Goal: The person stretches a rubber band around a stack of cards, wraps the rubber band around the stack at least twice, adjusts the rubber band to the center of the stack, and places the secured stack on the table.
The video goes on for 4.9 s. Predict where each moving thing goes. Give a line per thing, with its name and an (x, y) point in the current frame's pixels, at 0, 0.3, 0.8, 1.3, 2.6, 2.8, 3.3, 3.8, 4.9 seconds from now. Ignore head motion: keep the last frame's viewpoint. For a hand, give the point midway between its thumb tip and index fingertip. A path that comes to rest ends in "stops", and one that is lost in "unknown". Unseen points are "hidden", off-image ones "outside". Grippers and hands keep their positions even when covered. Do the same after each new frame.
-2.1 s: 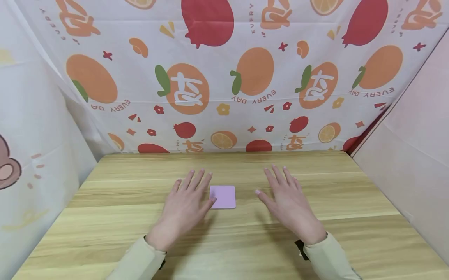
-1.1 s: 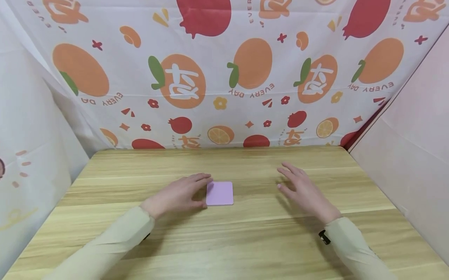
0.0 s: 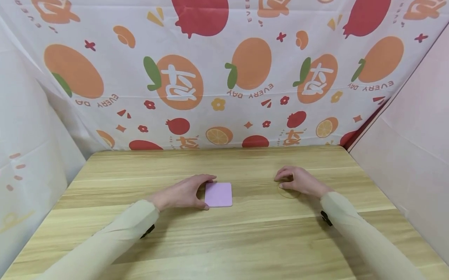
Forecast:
stack of pink square cards: (218, 194) (219, 195) (219, 194) (219, 194) (218, 190) (218, 187) (216, 185) (221, 184) (231, 184)
thin tan rubber band: (288, 191) (286, 190) (285, 190) (285, 189) (278, 185) (270, 180) (256, 173) (249, 171) (238, 174)
left hand: (201, 194) (202, 193) (202, 194) (203, 195) (200, 186) (199, 185) (198, 182) (203, 180) (210, 182)
right hand: (265, 184) (266, 186) (266, 187) (267, 185) (266, 177) (257, 174) (242, 170) (231, 170) (224, 174)

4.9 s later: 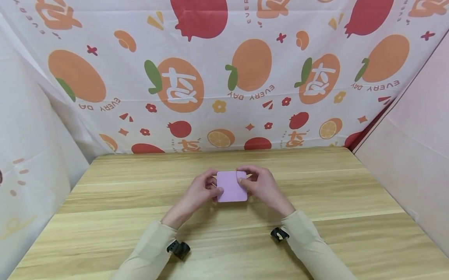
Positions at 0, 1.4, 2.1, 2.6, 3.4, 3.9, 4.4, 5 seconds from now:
stack of pink square cards: (232, 187) (207, 165) (210, 171) (211, 168) (224, 182) (225, 180) (227, 183) (228, 189)
thin tan rubber band: (239, 177) (217, 176) (223, 171) (222, 178) (238, 187) (236, 185) (234, 182) (235, 189)
left hand: (211, 185) (188, 169) (191, 174) (191, 171) (202, 184) (203, 183) (205, 185) (208, 190)
right hand: (225, 176) (205, 201) (214, 174) (220, 178) (222, 176) (215, 185) (227, 179) (226, 176)

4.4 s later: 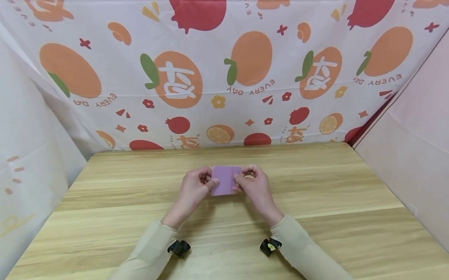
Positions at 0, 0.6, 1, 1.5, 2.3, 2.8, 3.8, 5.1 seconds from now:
stack of pink square cards: (226, 180) (227, 186) (231, 190) (233, 192) (232, 188) (234, 189) (231, 185) (222, 176)
thin tan rubber band: (234, 180) (235, 186) (238, 190) (241, 193) (240, 188) (241, 189) (237, 185) (229, 175)
left hand: (204, 182) (207, 188) (210, 192) (211, 193) (211, 190) (212, 191) (210, 187) (201, 178)
right hand: (226, 176) (226, 173) (229, 172) (237, 160) (230, 172) (231, 175) (230, 172) (221, 192)

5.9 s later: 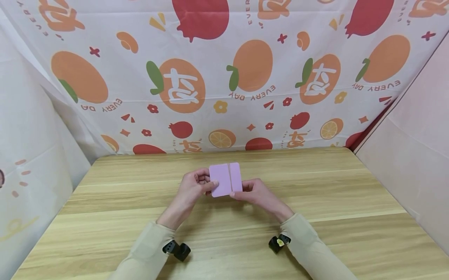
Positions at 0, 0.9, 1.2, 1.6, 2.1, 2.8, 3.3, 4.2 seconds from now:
stack of pink square cards: (226, 180) (226, 181) (229, 184) (234, 190) (237, 195) (228, 182) stops
thin tan rubber band: (230, 179) (231, 179) (234, 184) (239, 190) (241, 196) (233, 182) (228, 177) (229, 179)
left hand: (205, 182) (205, 183) (208, 187) (213, 192) (216, 197) (207, 185) stops
right hand: (219, 196) (220, 188) (228, 173) (228, 174) (228, 181) (227, 175) (219, 191) (218, 194)

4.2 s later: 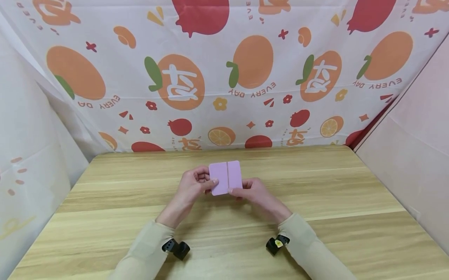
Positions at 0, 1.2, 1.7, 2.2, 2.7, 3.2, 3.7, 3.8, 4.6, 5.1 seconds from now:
stack of pink square cards: (225, 178) (235, 192) (236, 194) (233, 188) (229, 184) (231, 182) (230, 183) (230, 185) (230, 189) (233, 196)
thin tan rubber band: (228, 177) (238, 194) (238, 194) (234, 188) (231, 184) (233, 182) (232, 183) (231, 185) (231, 189) (234, 196)
left hand: (204, 180) (214, 192) (216, 193) (212, 189) (208, 185) (212, 179) (211, 189) (211, 191) (210, 196) (213, 203)
right hand: (218, 192) (227, 177) (226, 178) (228, 172) (222, 187) (224, 184) (224, 186) (223, 187) (223, 191) (227, 199)

